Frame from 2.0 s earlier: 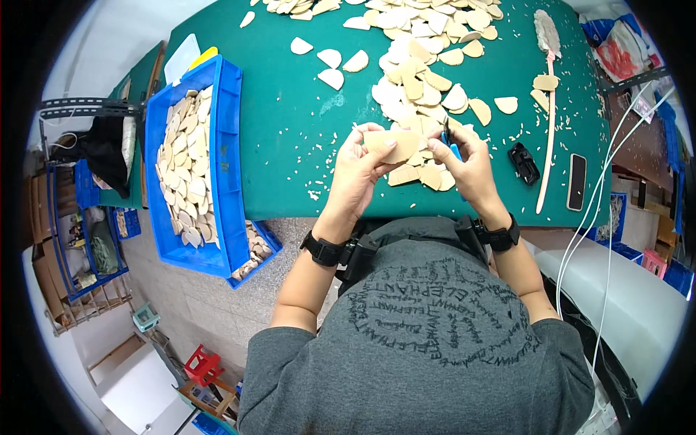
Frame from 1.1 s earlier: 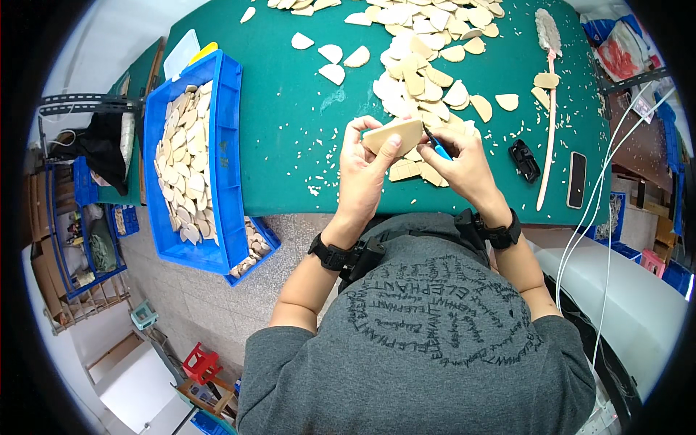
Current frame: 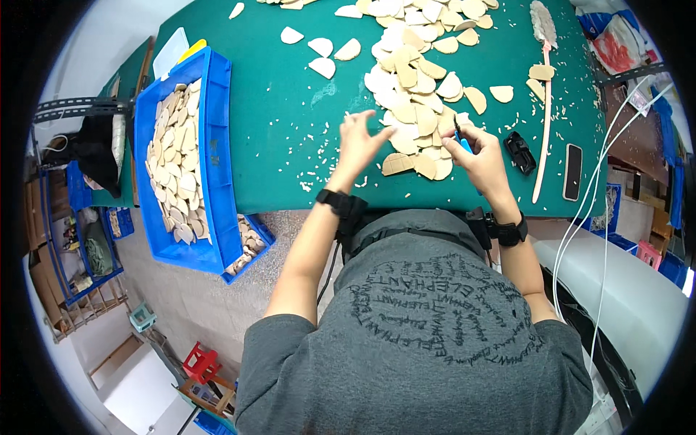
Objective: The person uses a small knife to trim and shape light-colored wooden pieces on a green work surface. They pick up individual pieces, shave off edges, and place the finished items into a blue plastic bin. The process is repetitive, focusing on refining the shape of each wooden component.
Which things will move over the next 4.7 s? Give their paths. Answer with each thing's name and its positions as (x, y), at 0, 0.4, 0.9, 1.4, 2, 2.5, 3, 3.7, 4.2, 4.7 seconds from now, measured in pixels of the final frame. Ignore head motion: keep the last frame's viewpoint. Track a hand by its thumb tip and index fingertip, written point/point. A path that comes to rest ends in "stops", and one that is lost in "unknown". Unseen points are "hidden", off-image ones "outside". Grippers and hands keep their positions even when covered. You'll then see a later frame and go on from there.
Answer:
blue-handled cutter: (462, 139) (449, 151) (442, 142) (441, 143) (454, 136) (458, 144) (440, 153) (439, 152) (453, 140) (445, 130)
half-round wooden piece: (403, 141) (396, 128) (399, 133) (398, 133) (213, 112) hidden hidden hidden hidden hidden
half-round wooden piece: (398, 164) (398, 164) (398, 164) (398, 164) (398, 164) (399, 163) (397, 155) (397, 153) (260, 133) (391, 168)
left hand: (385, 129)/(365, 112) (395, 128)/(390, 119) (395, 134)/(389, 126) (396, 136)/(389, 126) (207, 130)/(214, 120) (401, 168)/(400, 154) (406, 147)/(408, 146) (410, 149)/(407, 143) (256, 117)/(270, 117) (402, 153)/(403, 155)
right hand: (445, 143)/(446, 140) (435, 153)/(437, 145) (426, 145)/(429, 133) (426, 146)/(428, 137) (436, 139)/(440, 137) (441, 147)/(443, 145) (423, 158)/(424, 149) (426, 160)/(423, 150) (433, 143)/(433, 140) (422, 127)/(421, 130)

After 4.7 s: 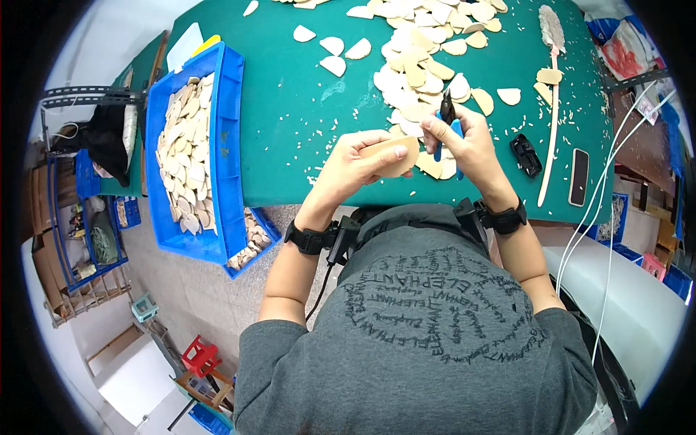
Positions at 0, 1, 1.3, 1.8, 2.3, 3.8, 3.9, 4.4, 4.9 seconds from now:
blue-handled cutter: (448, 125) (474, 140) (453, 137) (446, 133) (441, 132) (444, 135) (444, 135) (441, 135) (479, 130)
half-round wooden piece: hidden (405, 111) (409, 124) (404, 120) (395, 122) hidden hidden hidden hidden
left hand: (405, 147)/(407, 150) (417, 112)/(408, 102) (407, 117)/(395, 108) (406, 117)/(390, 110) (394, 118)/(381, 110) (402, 119)/(403, 104) (405, 119)/(404, 105) (400, 121)/(401, 108) (324, 85)/(317, 81)
right hand: (425, 122)/(424, 126) (458, 141)/(460, 137) (435, 139)/(433, 132) (430, 133)/(431, 130) (423, 132)/(427, 128) (426, 138)/(428, 123) (427, 136)/(432, 125) (426, 132)/(429, 128) (463, 129)/(462, 132)

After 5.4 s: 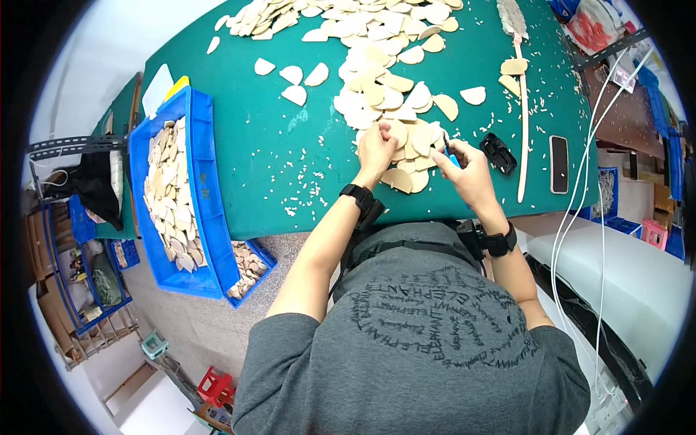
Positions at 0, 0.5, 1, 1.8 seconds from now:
blue-handled cutter: (451, 154) (434, 155) (413, 162) (390, 165)
half-round wooden piece: (394, 134) (388, 153) (368, 167) (345, 172)
left hand: (398, 142)/(384, 126) (396, 153)/(398, 143) (380, 169)/(380, 152) (355, 173)/(358, 154)
right hand: (434, 155)/(438, 156) (419, 160)/(421, 153) (399, 170)/(398, 158) (377, 172)/(374, 156)

